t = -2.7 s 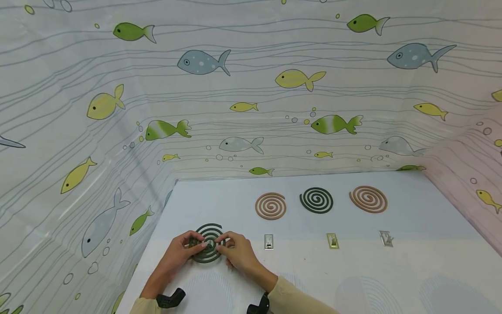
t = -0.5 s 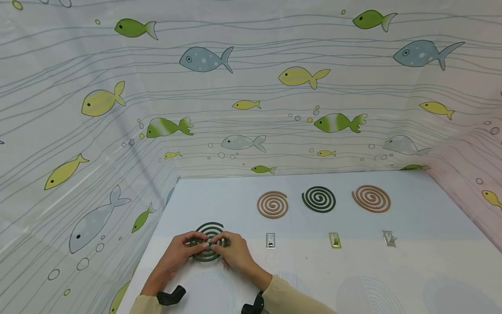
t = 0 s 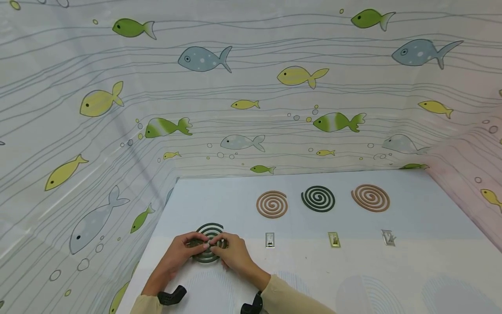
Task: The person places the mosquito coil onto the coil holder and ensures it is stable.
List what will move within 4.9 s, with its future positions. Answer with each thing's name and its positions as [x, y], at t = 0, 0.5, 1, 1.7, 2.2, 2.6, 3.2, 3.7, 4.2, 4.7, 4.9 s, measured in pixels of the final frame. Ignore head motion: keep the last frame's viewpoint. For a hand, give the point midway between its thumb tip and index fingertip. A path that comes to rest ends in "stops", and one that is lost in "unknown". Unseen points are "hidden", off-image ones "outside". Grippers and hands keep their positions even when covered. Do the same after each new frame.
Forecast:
left hand: [203, 244] [202, 243] [203, 241] [202, 243] [202, 243] [202, 244] [201, 244] [196, 243] [191, 241] [188, 236] [191, 232]
right hand: [204, 249] [204, 246] [206, 244] [205, 246] [205, 246] [205, 245] [207, 244] [212, 242] [216, 240] [221, 234] [223, 230]

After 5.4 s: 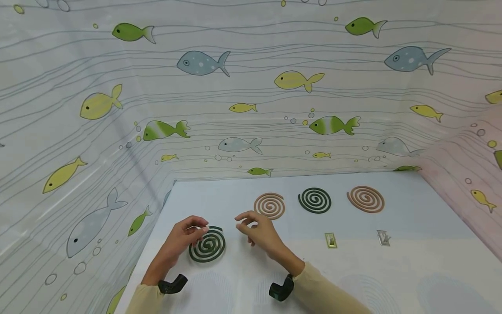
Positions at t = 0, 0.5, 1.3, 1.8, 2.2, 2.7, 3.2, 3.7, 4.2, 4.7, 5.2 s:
left hand: [202, 228] [218, 216] [238, 209] [245, 203] [248, 203] [249, 205] [252, 205] [253, 208] [254, 210] stops
right hand: [231, 225] [244, 215] [266, 205] [272, 204] [274, 205] [277, 206] [277, 206] [275, 206] [274, 208] [276, 209] [271, 206]

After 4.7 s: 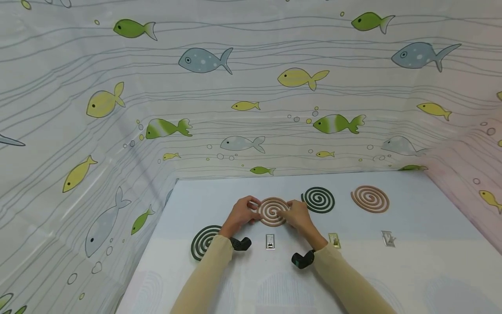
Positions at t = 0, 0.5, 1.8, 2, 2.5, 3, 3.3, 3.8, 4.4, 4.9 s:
light brown mosquito coil: [273, 212] [271, 211] [270, 207] [270, 207] [271, 208] [270, 210] [269, 212] [268, 216] [268, 222] [269, 228]
left hand: [257, 212] [258, 211] [259, 205] [260, 205] [260, 208] [259, 211] [258, 214] [257, 217] [256, 224] [258, 229]
right hand: [279, 209] [274, 205] [272, 203] [271, 204] [272, 206] [271, 208] [270, 210] [270, 216] [271, 222] [272, 226]

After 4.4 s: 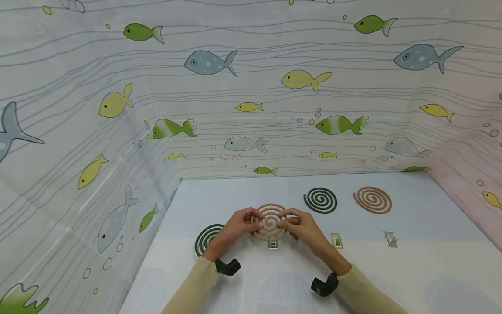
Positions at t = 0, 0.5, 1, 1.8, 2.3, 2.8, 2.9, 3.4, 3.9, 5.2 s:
light brown mosquito coil: [271, 222] [272, 228] [272, 233] [273, 239] stops
left hand: [259, 223] [261, 228] [261, 234] [264, 239] stops
right hand: [273, 221] [274, 226] [275, 230] [277, 238] [275, 240] stops

